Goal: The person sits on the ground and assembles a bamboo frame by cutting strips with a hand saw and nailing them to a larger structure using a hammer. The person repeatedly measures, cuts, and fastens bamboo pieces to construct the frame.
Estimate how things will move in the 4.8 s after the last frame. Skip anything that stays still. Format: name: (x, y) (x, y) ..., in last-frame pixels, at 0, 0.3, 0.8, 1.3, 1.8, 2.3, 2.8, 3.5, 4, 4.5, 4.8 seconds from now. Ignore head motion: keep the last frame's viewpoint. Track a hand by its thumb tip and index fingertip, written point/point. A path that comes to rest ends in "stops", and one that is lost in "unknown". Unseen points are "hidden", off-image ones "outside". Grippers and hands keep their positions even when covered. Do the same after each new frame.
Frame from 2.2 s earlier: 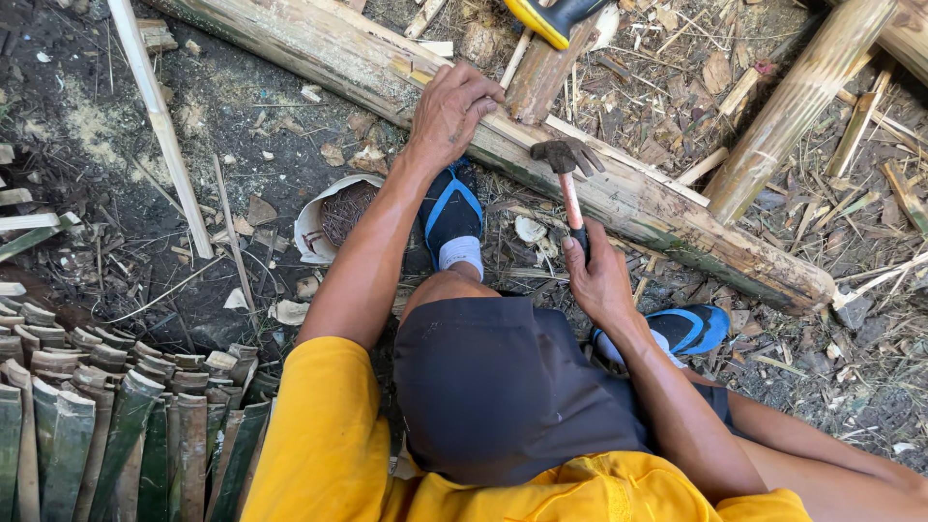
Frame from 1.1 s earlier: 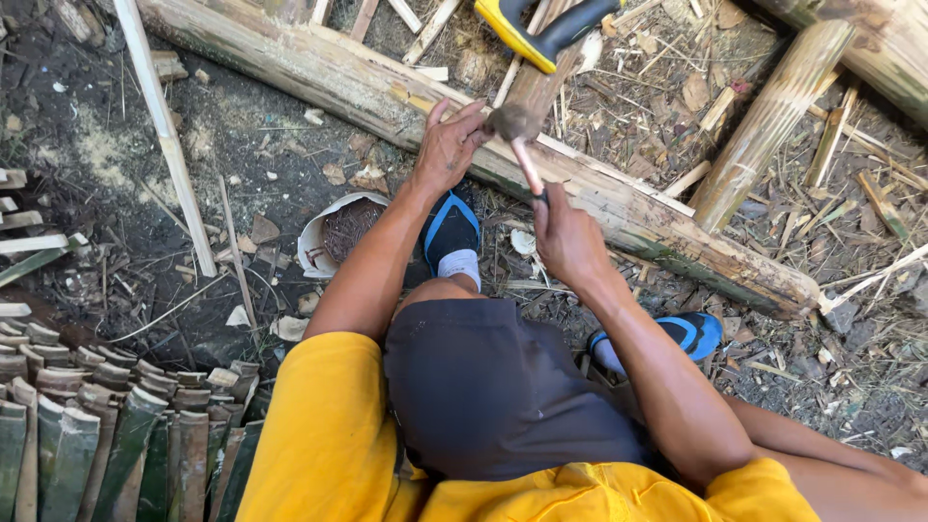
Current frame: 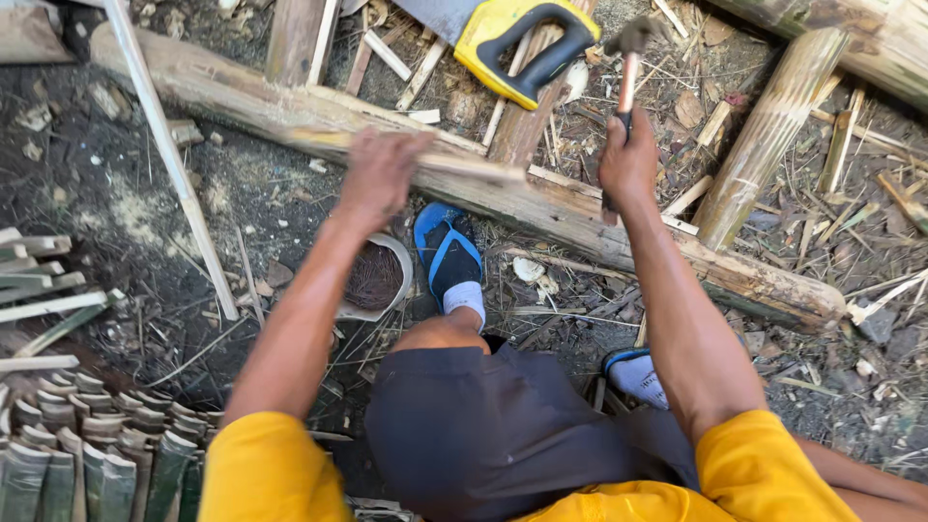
claw hammer with pink and black handle: (625, 104) (553, 131) (645, 164) (671, 66) (655, 5) (642, 17) (631, 14) (606, 45) (565, 176) (559, 186) (657, 213)
short pale bamboo strip: (406, 157) (387, 5) (551, 72) (556, 55) (561, 49) (561, 38) (561, 34) (561, 29) (544, 67) (538, 78) (536, 80)
left hand: (414, 160)/(433, 134) (428, 30)/(444, 21) (553, 70)/(553, 59) (558, 104)/(546, 91) (557, 107)/(532, 90) (564, 92)/(557, 78) (555, 76)/outside (550, 75)/outside (544, 95)/(509, 13) (536, 94)/(504, 22) (535, 94)/(500, 28)
right hand: (609, 120)/(611, 117) (567, 161)/(568, 144) (638, 184)/(636, 173) (664, 99)/(664, 88) (636, 11)/(631, 24) (642, 28)/(625, 39) (621, 30)/(617, 39) (611, 62)/(602, 64) (571, 200)/(574, 201) (562, 207)/(559, 210) (630, 207)/(617, 210)

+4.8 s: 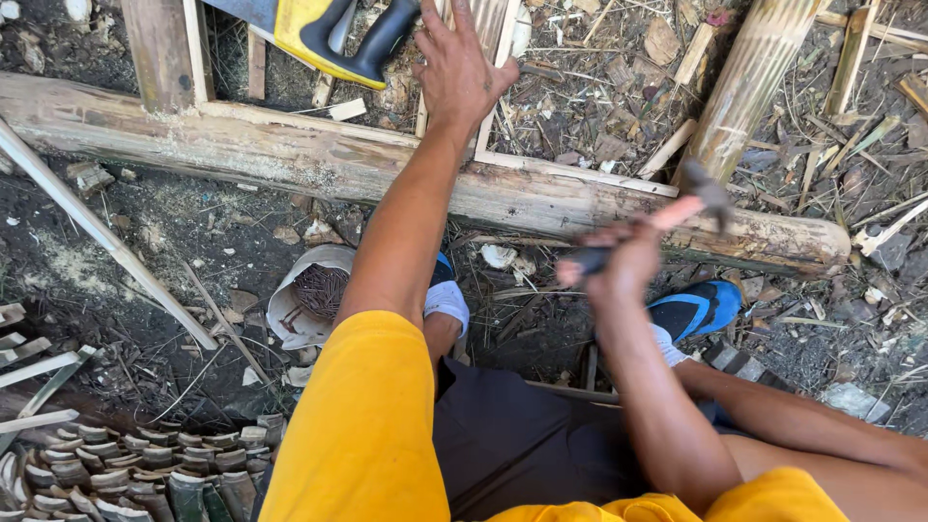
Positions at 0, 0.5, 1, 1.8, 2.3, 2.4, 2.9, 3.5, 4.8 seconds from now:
claw hammer with pink and black handle: (660, 222) (533, 196) (563, 204) (576, 215) (517, 204) (545, 192) outside outside (610, 2)
short pale bamboo strip: (505, 51) (505, 44) (503, 47) (499, 49) (499, 51) (504, 38) outside outside outside
left hand: (507, 68)/outside (511, 67)/outside (505, 72)/outside (502, 73)/outside (499, 72)/outside (503, 73)/outside outside outside outside
right hand: (628, 212)/(612, 219) (545, 208)/(534, 220) (562, 215)/(548, 220) (559, 227)/(543, 230) (515, 207)/(503, 219) (542, 208)/(528, 217) (604, 25)/(603, 32) outside (608, 17)/(585, 20)

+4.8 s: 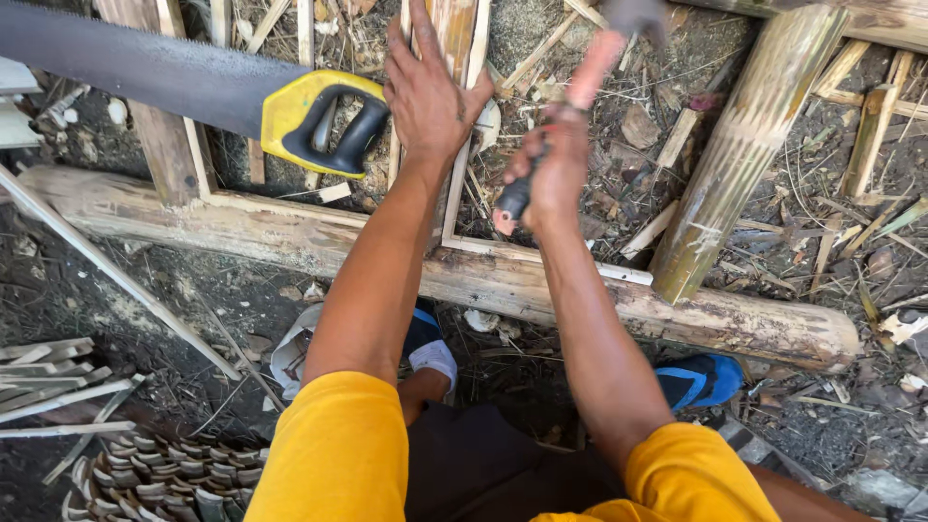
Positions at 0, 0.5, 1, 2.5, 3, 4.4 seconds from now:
claw hammer with pink and black handle: (577, 99) (529, 102) (520, 202) (506, 191) (514, 338) (578, 358)
short pale bamboo strip: (470, 99) (468, 100) (464, 106) (462, 97) (513, 63) (513, 63)
long green and pale bamboo strip: (113, 270) (113, 270) (113, 270) (113, 270) (113, 270) outside
left hand: (484, 73)/outside (482, 72)/(410, 5) (479, 63)/(415, 13) (481, 44)/(416, 8) (278, 213)/(274, 198) outside
right hand: (574, 116)/(551, 116) (543, 118)/(527, 127) (531, 218)/(512, 222) (509, 213)/(495, 220) (530, 372)/(532, 350) (582, 299)/(589, 282)

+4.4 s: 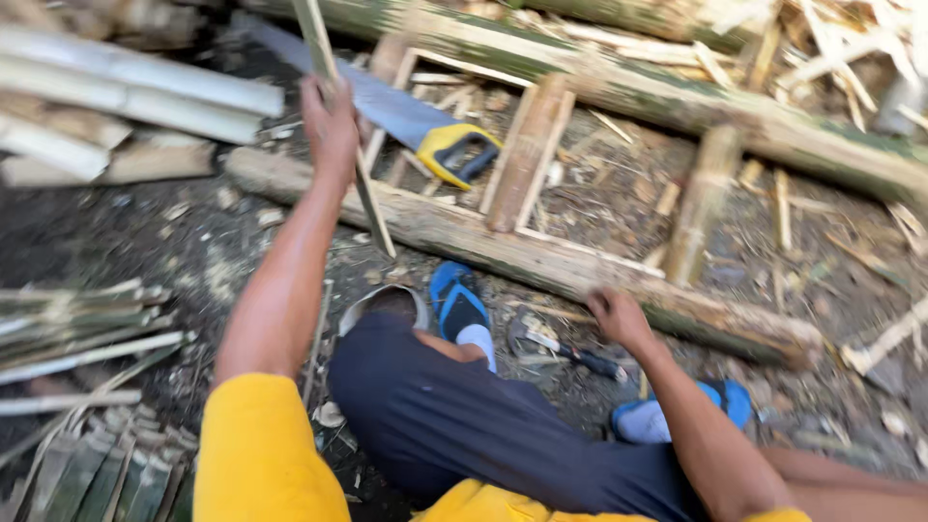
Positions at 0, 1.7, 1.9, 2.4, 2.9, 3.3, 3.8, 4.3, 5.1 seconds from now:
hand saw with yellow and black handle: (413, 130) (413, 130) (413, 130) (413, 130) (413, 130) (413, 130) (434, 146) (477, 122) (520, 247)
long green and pale bamboo strip: (334, 94) (700, 139) (703, 131) (702, 129) (702, 126) (688, 95) (347, 175) (325, 218) (473, 178)
left hand: (345, 85)/(337, 78) (697, 153)/(683, 147) (697, 156)/(681, 149) (697, 155)/(685, 146) (697, 158)/(688, 147) (687, 112)/(675, 92) (363, 222)/(345, 205) (336, 262)/(322, 250) (455, 238)/(444, 220)
right hand: (592, 301)/(594, 297) (714, 97)/(712, 101) (716, 82)/(717, 91) (715, 81)/(714, 92) (714, 84)/(713, 95) (737, 77)/(735, 71) (483, 190)/(464, 162) (524, 160)/(512, 140) (581, 283)/(588, 276)

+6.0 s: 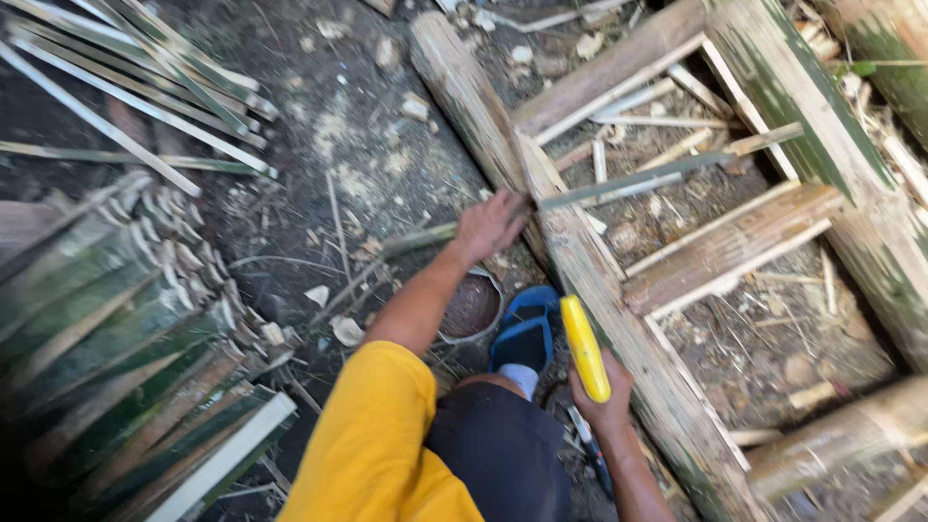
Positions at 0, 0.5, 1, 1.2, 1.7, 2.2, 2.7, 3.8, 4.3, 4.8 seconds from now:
hand saw with yellow and black handle: (563, 287) (557, 281) (533, 227) (566, 315) (543, 240) (546, 245) (575, 391) (568, 351) (565, 364) (565, 285)
long green and pale bamboo strip: (609, 186) (623, 161) (632, 149) (635, 145) (656, 173) (667, 172) (662, 187) (679, 202) (676, 202) (762, 203)
left hand: (526, 218)/(519, 198) (524, 190)/(496, 227) (520, 196)/(499, 220) (518, 191)/(494, 213) (531, 207)/(505, 215) (536, 209)/(506, 229) (538, 207)/(505, 225) (540, 206)/(507, 216) (539, 202)/(504, 218) (510, 181)/(508, 167)
right hand: (569, 360)/(578, 357) (569, 372)/(576, 364) (548, 312)/(565, 306) (579, 402)/(587, 390) (553, 315)/(564, 313) (550, 327)/(568, 327) (580, 490)/(585, 475) (569, 433)/(578, 427) (566, 448)/(576, 447) (578, 365)/(585, 370)

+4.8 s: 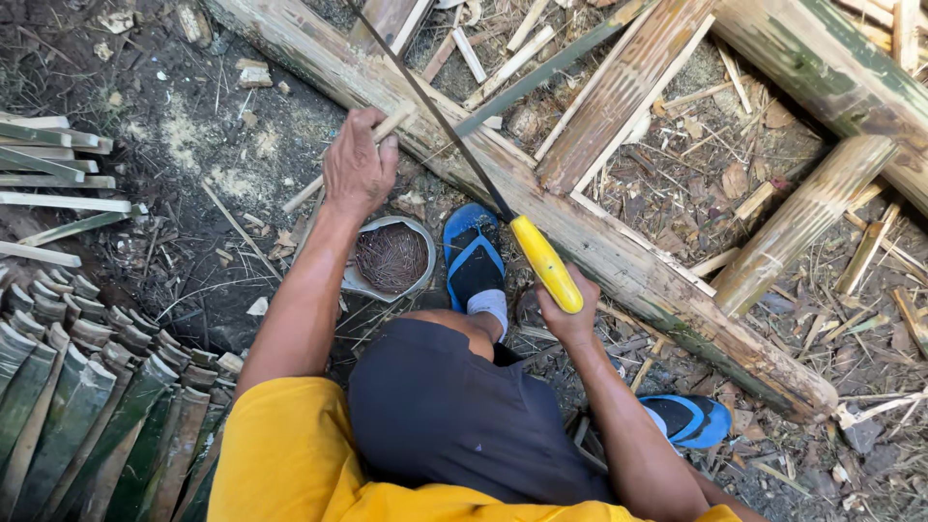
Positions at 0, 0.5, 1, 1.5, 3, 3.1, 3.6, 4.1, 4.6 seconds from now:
hand saw with yellow and black handle: (503, 207) (540, 214) (533, 252) (549, 284) (535, 225) (550, 236) (530, 247) (560, 294) (561, 293)
short green bamboo piece: (348, 158) (403, 191) (415, 178) (416, 171) (407, 179) (409, 184) (470, 136) stops
left hand: (393, 134)/(385, 120) (434, 160)/(433, 162) (456, 151)/(442, 184) (453, 152)/(436, 182) (417, 178)/(399, 182) (408, 192)/(390, 192) (455, 147)/(442, 177) (454, 148)/(445, 178) (451, 149)/(442, 165)
right hand: (541, 279)/(550, 279) (561, 301)/(571, 297) (561, 331)/(568, 324) (585, 360)/(585, 349) (570, 305)/(574, 299) (579, 315)/(582, 307) (558, 320)/(561, 312) (596, 370)/(596, 357) (596, 365)/(593, 349)

